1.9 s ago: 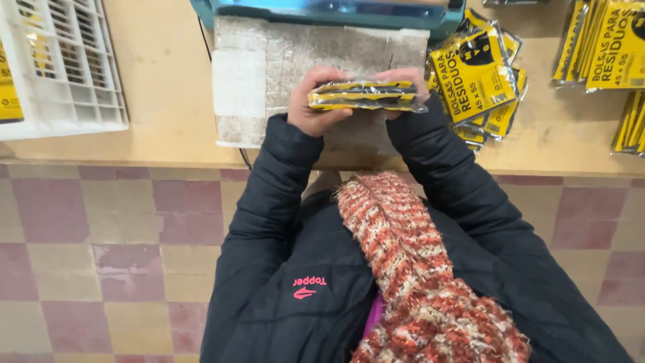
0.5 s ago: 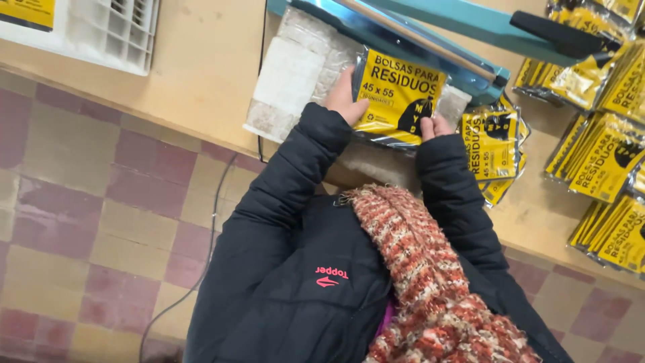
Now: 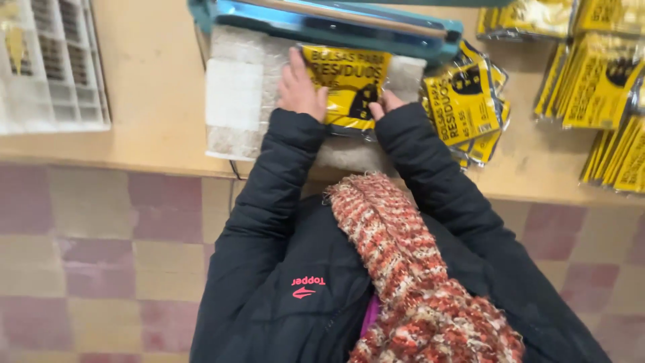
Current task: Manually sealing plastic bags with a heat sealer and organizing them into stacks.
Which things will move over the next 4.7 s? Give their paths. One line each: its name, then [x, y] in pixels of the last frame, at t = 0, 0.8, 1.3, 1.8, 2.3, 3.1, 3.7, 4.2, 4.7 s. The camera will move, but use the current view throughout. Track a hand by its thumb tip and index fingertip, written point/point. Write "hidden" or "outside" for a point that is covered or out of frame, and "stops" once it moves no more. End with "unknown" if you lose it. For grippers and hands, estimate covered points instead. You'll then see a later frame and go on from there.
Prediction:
stack of yellow trash bag packets: [345, 89] [317, 86] [317, 86] [317, 86] [317, 86] hidden hidden hidden hidden
bunch of yellow trash bag packets: [463, 103] [479, 71] [443, 102] [470, 107] [406, 98] [363, 38] stops
bunch of yellow trash bag packets: hidden [481, 87] [481, 87] [481, 87] [481, 87] [454, 74] [444, 69] [483, 68] [472, 86]
left hand: [326, 93]/[291, 53] [404, 151]/[405, 118] [414, 86]/[388, 63] [442, 90]/[443, 69] [362, 105]/[361, 87] [357, 122]/[343, 95] [432, 132]/[417, 110] [434, 97]/[432, 68] [454, 86]/[454, 71]
right hand: [375, 105]/[380, 96] [486, 63]/[498, 60] [478, 38]/[503, 14] [497, 73]/[514, 40] [438, 72]/[429, 53] [462, 61]/[483, 43] [432, 71]/[454, 53] [477, 67]/[512, 22] [463, 93]/[486, 55]

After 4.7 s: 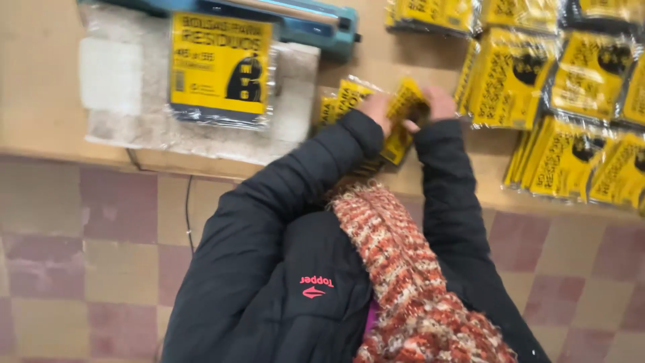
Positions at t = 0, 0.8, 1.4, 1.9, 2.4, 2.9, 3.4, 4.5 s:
stack of yellow trash bag packets: hidden hidden hidden hidden hidden hidden [278, 102] [305, 145]
bunch of yellow trash bag packets: [401, 119] [227, 95] [217, 82] [217, 82] [217, 82] hidden hidden hidden
bunch of yellow trash bag packets: [345, 106] [345, 106] [360, 140] [342, 139] [378, 148] [271, 95] hidden hidden
left hand: [394, 115]/[395, 102] [226, 106]/[198, 84] [366, 194]/[355, 185] [347, 175]/[345, 183] [349, 172]/[342, 151] [247, 85]/[214, 67] [270, 115]/[263, 97] [271, 177]/[255, 79]
right hand: [405, 122]/[424, 89] [281, 83]/[289, 77] [377, 139]/[387, 115] [351, 133]/[356, 106] [393, 163]/[386, 133] [291, 105]/[316, 82] [297, 121]/[293, 106] [347, 125]/[332, 108]

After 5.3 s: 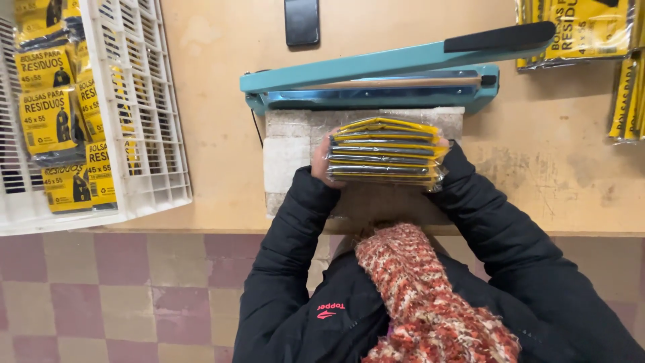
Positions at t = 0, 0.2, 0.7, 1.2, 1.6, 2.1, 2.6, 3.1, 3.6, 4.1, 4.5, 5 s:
stack of yellow trash bag packets: [385, 153] [384, 124] [328, 162] [335, 148] [336, 144] [342, 139] [343, 142] [325, 145] [331, 144] [341, 142] [342, 140] [377, 141]
left hand: [341, 142]/[346, 125] [363, 138]/[353, 108] [364, 150]/[356, 111] [376, 158]/[348, 100] [366, 146]/[357, 109] [378, 145]/[354, 107] [377, 147]/[358, 108] [383, 143]/[370, 113] [382, 142]/[381, 119] [389, 138]/[384, 103] [390, 142]/[381, 102] [398, 144]/[392, 98]
right hand: [416, 141]/[398, 124] [414, 139]/[397, 123] [442, 145]/[422, 133] [439, 169]/[420, 157] [438, 169]/[419, 157] [443, 162]/[424, 150] [443, 157]/[425, 144] [407, 126]/[391, 114] [410, 113]/[395, 100] [417, 108]/[403, 92] [414, 115]/[399, 99] [437, 138]/[415, 111]

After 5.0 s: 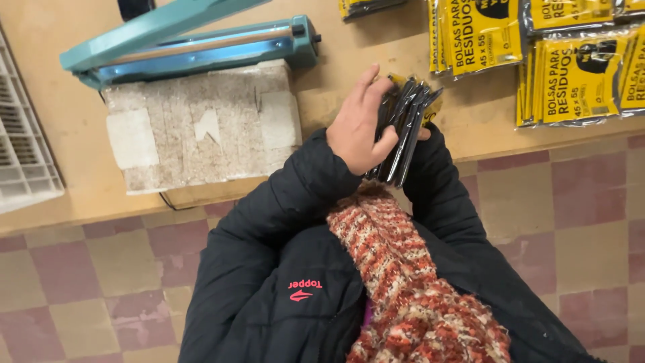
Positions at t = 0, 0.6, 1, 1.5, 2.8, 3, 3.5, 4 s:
stack of yellow trash bag packets: [401, 129] [431, 147] [428, 129] [413, 114] [430, 290] [430, 290] hidden hidden
left hand: [388, 128]/[384, 79] [405, 147]/[409, 138] [396, 154]/[401, 155] [411, 157]/[427, 162] [327, 193]/[332, 195] [313, 193]/[316, 190] [295, 215]/[290, 214] [148, 331]/[146, 341]
right hand: [415, 120]/[392, 92] [430, 158]/[429, 141] [415, 126]/[407, 111] [412, 110]/[417, 98] [319, 224]/[301, 212] [328, 231]/[303, 232] [254, 188]/[243, 224] [139, 181]/[129, 161]

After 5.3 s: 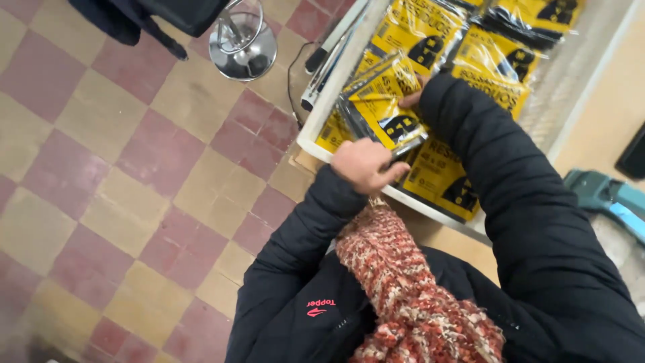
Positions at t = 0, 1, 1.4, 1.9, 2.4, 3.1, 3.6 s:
bundle of yellow and black packets: [385, 106] [488, 197] [480, 182] [531, 106] stops
bundle of yellow and black packets: [445, 176] [445, 176] [445, 176] [445, 176] [447, 66] [598, 12] outside
left hand: [407, 168]/[381, 165] [468, 200]/[472, 205] [437, 177]/[441, 174] [402, 93]/[388, 92] [404, 113]/[409, 105] [416, 12]/outside [415, 4]/[412, 3]
right hand: [400, 105]/[393, 87] [483, 168]/[473, 164] [481, 151]/[472, 144] [446, 106]/[452, 96] [442, 103]/[449, 98] [507, 159]/[504, 158] [498, 164]/[493, 166]

